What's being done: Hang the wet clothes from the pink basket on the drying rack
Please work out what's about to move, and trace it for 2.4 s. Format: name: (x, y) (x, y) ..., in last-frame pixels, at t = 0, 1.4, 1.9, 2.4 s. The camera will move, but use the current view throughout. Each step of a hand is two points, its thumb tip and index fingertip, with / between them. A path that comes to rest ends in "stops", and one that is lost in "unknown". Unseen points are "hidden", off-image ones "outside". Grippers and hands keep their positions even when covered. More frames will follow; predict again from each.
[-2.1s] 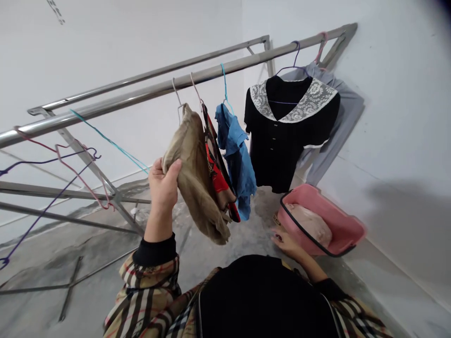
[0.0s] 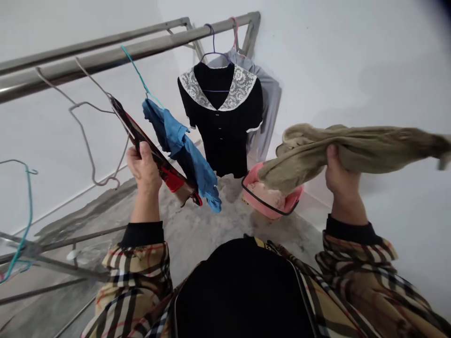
khaki garment: (345, 150) (267, 192) stops
red and black patterned garment: (161, 167) hidden (316, 143) (272, 185)
left hand: (140, 144)/(145, 150) (217, 170)/(204, 155) (185, 121)/(166, 111) unknown

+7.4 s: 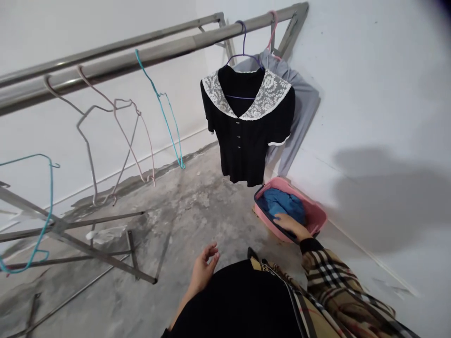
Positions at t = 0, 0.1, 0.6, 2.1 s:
left hand: (219, 253)/(216, 245) (220, 252)/(217, 244) (231, 236)/(227, 230) (235, 237)/(231, 231)
right hand: (268, 209)/(267, 208) (269, 202)/(268, 201) (287, 110)/(298, 94) (269, 120)/(271, 118)

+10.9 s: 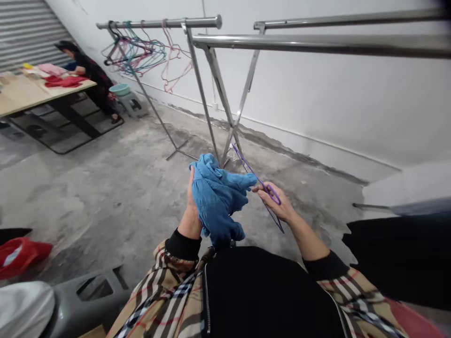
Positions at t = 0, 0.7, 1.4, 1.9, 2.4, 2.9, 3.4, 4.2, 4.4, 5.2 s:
blue ruffled top: (217, 197) (285, 197) (291, 175) (281, 183) (278, 186) (253, 207) (236, 213) (259, 222) (255, 216) (238, 218)
purple hanger: (262, 188) (337, 147) (363, 116) (327, 123) (326, 132) (317, 194) (294, 224) (272, 205) (267, 197) (261, 197)
left hand: (192, 162)/(230, 169) (247, 182)/(245, 184) (244, 181)/(240, 178) (257, 193)/(251, 188) (251, 190)/(249, 188) (236, 177)/(243, 184) (236, 176)/(236, 176) (254, 202)/(256, 196) (250, 195)/(253, 191) (228, 196)/(228, 188)
right hand: (258, 191)/(258, 192) (339, 162)/(336, 163) (349, 122)/(357, 125) (326, 118)/(318, 123) (322, 135)/(311, 133) (327, 193)/(318, 196) (306, 223)/(294, 225) (277, 203)/(272, 207) (286, 201)/(288, 183) (275, 199)/(268, 196)

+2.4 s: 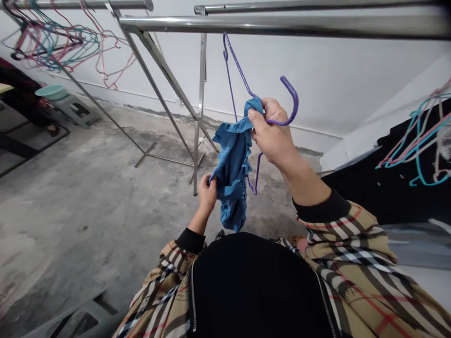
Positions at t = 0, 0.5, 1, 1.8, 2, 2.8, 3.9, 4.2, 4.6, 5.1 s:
blue ruffled top: (233, 164) (215, 189) (199, 198) (220, 200) (215, 195) (203, 202) (214, 192) (206, 187) (210, 183) (215, 193)
purple hanger: (250, 105) (265, 165) (251, 195) (229, 182) (223, 176) (214, 176) (195, 171) (176, 169) (176, 165) (194, 175)
left hand: (215, 176)/(214, 175) (194, 164)/(202, 170) (192, 163)/(194, 163) (213, 184)/(215, 178) (205, 177)/(210, 173) (181, 181)/(181, 174) (166, 185)/(166, 178) (159, 180)/(155, 177) (157, 177)/(153, 173) (172, 183)/(173, 178)
right hand: (244, 107)/(242, 109) (271, 161)/(267, 167) (259, 191)/(253, 196) (231, 179)/(230, 185) (242, 176)/(242, 161) (239, 179)/(234, 178) (272, 176)/(264, 172) (265, 184)/(260, 178) (256, 160)/(249, 156) (249, 175)/(239, 168)

